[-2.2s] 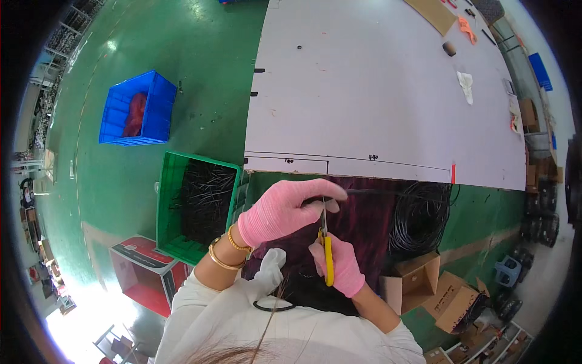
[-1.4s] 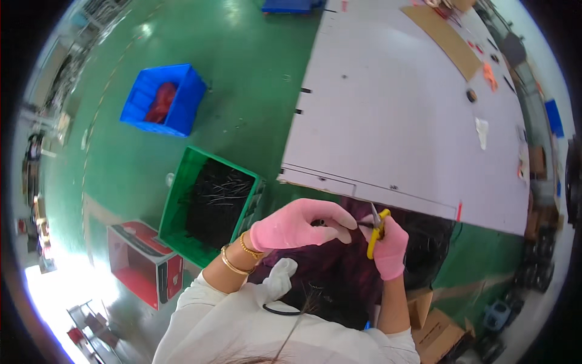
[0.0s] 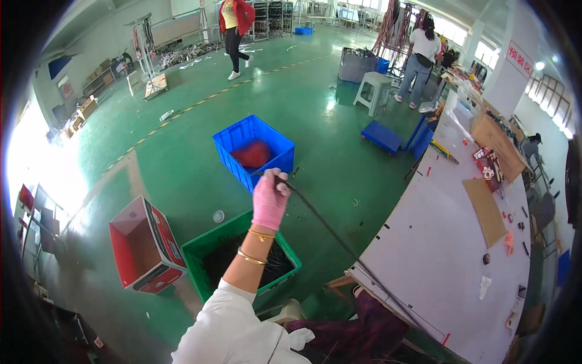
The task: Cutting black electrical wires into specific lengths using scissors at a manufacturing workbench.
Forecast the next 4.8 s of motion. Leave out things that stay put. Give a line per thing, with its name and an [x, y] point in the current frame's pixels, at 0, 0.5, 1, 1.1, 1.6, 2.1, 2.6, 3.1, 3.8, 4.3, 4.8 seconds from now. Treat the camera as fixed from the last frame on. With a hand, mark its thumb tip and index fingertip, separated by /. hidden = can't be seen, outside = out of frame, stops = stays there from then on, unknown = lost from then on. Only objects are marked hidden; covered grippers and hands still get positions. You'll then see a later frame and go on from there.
yellow-handled scissors: hidden hidden hidden [453, 338] [426, 318] [405, 313] [398, 307] [394, 306] stops
long black wire bundle: [341, 241] [410, 289] [412, 327] [419, 327] [404, 309] [384, 295] [388, 306] stops
left hand: [267, 168]/[275, 170] [348, 212]/[358, 220] [412, 305]/[414, 317] [417, 310]/[418, 322] [399, 289]/[405, 300] [376, 313]/[380, 308] [378, 303]/[382, 297] [377, 302]/[377, 296] [378, 302]/[377, 296] unknown

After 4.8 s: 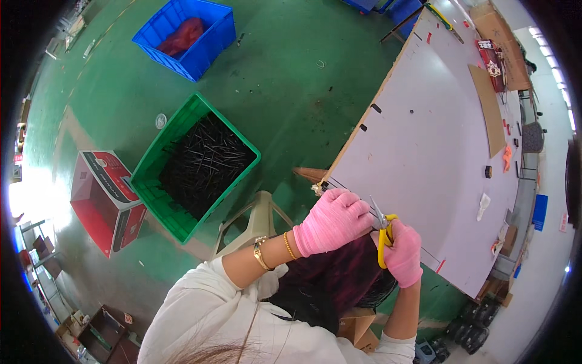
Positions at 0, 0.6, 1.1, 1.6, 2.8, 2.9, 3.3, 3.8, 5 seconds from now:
yellow-handled scissors: [385, 229] [387, 225] [379, 214] [377, 212] [335, 273] [335, 273] [332, 273] [329, 279] [372, 220]
long black wire bundle: [375, 228] [371, 226] [366, 223] [365, 222] [384, 251] [384, 250] [384, 251] [393, 260] [363, 222]
left hand: [363, 226]/[363, 221] [358, 222]/[362, 216] [364, 226]/[370, 218] [363, 225]/[370, 217] [353, 241]/[360, 238] [353, 241]/[360, 239] [353, 241]/[362, 239] [360, 266]/[372, 263] [349, 233]/[358, 227]
right hand: [376, 236]/[388, 235] [382, 230]/[395, 233] [382, 227]/[388, 223] [381, 228]/[387, 223] [325, 274]/[320, 276] [325, 273]/[319, 277] [316, 271]/[316, 273] [310, 280]/[313, 285] [364, 228]/[377, 225]

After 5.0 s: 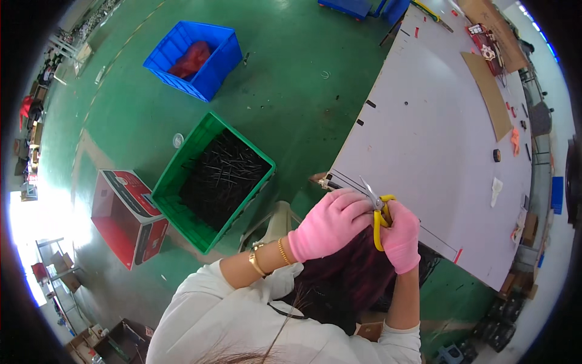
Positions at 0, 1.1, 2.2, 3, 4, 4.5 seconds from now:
yellow-handled scissors: [381, 211] [391, 210] [402, 215] [389, 210] [388, 213] [362, 271]
long black wire bundle: [372, 213] hidden [378, 216] [372, 212] [375, 214] [399, 234]
left hand: [359, 224]/[366, 217] [372, 219]/[374, 209] [351, 210]/[363, 209] [351, 210]/[364, 209] [369, 217]/[375, 210] [365, 220]/[370, 214]
right hand: [374, 220]/[386, 215] [382, 211]/[390, 206] [395, 223]/[407, 224] [388, 216]/[398, 218] [387, 221]/[397, 220] [347, 269]/[352, 271]

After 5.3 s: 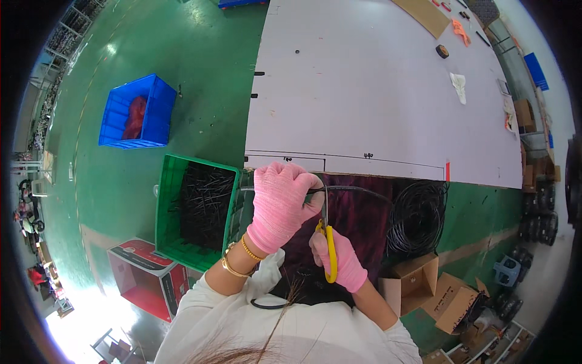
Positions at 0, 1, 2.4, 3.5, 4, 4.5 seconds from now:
yellow-handled scissors: [327, 233] [383, 233] hidden [345, 161] [340, 159] [336, 159]
long black wire bundle: [353, 188] [351, 200] hidden [318, 172] stops
left hand: [314, 192]/[314, 186] [317, 222]/[335, 208] [309, 181]/[306, 176] [292, 182]/[296, 179] [315, 177]/[316, 167] [317, 176]/[316, 166]
right hand: [320, 231]/[313, 241] [356, 227]/[364, 223] unknown

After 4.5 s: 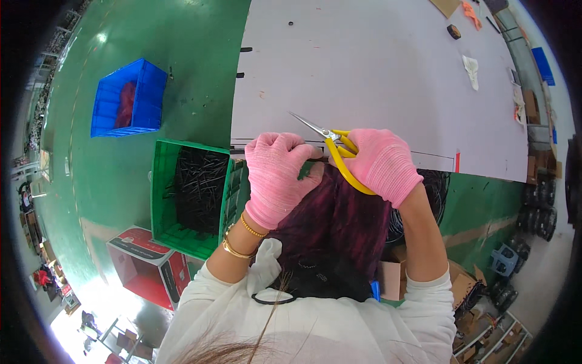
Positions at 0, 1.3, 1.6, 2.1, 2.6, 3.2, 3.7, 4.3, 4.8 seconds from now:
yellow-handled scissors: [336, 145] [328, 225] [327, 226] [328, 236] [334, 239] [361, 203] [321, 153] [323, 152] [360, 151]
long black wire bundle: [319, 159] [355, 180] [356, 181] [368, 191] [369, 193] [315, 188] [307, 158] [312, 158] [320, 160]
short black wire pieces: hidden hidden hidden [317, 193] [311, 188] [198, 200] hidden hidden hidden
left hand: [314, 165]/[313, 153] [309, 182]/[313, 178] [306, 183]/[314, 175] [322, 211]/[347, 195] [322, 213]/[345, 197] [212, 206]/[210, 178] [299, 179]/[299, 170] [304, 175]/[305, 164] [284, 173]/[293, 168]
right hand: [335, 152]/[355, 148] [307, 235]/[315, 236] [306, 237]/[314, 235] [310, 244]/[313, 245] [313, 248]/[322, 250] [341, 200]/[351, 193] [316, 164]/[329, 156] [314, 164]/[329, 153] [345, 164]/[369, 157]

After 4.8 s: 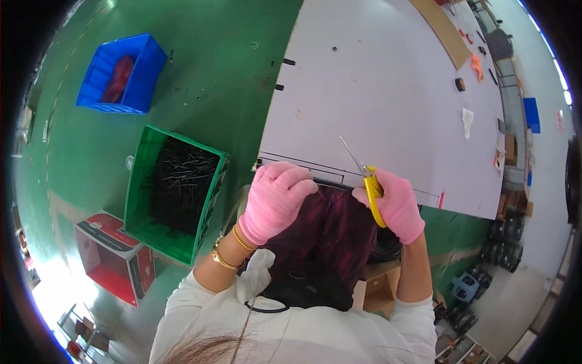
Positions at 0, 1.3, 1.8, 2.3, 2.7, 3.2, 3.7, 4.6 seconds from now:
yellow-handled scissors: [370, 182] [344, 173] [372, 236] [322, 243] [322, 242] [326, 255] [378, 254] [321, 170]
long black wire bundle: [335, 185] [330, 185] [356, 192] [361, 205] [360, 207] [376, 220] [369, 227] [281, 157]
left hand: [298, 191]/[312, 189] [324, 190]/[328, 179] [320, 189]/[324, 182] [322, 203]/[328, 199] [321, 203]/[328, 201] [335, 235]/[358, 217] [333, 246]/[354, 231] [312, 198]/[315, 192]
right hand: [355, 191]/[376, 188] [351, 185]/[359, 174] [348, 236]/[350, 232] [304, 252]/[309, 253] [304, 249]/[306, 250] [308, 259]/[309, 262] [345, 247]/[358, 239] [316, 183]/[328, 174]

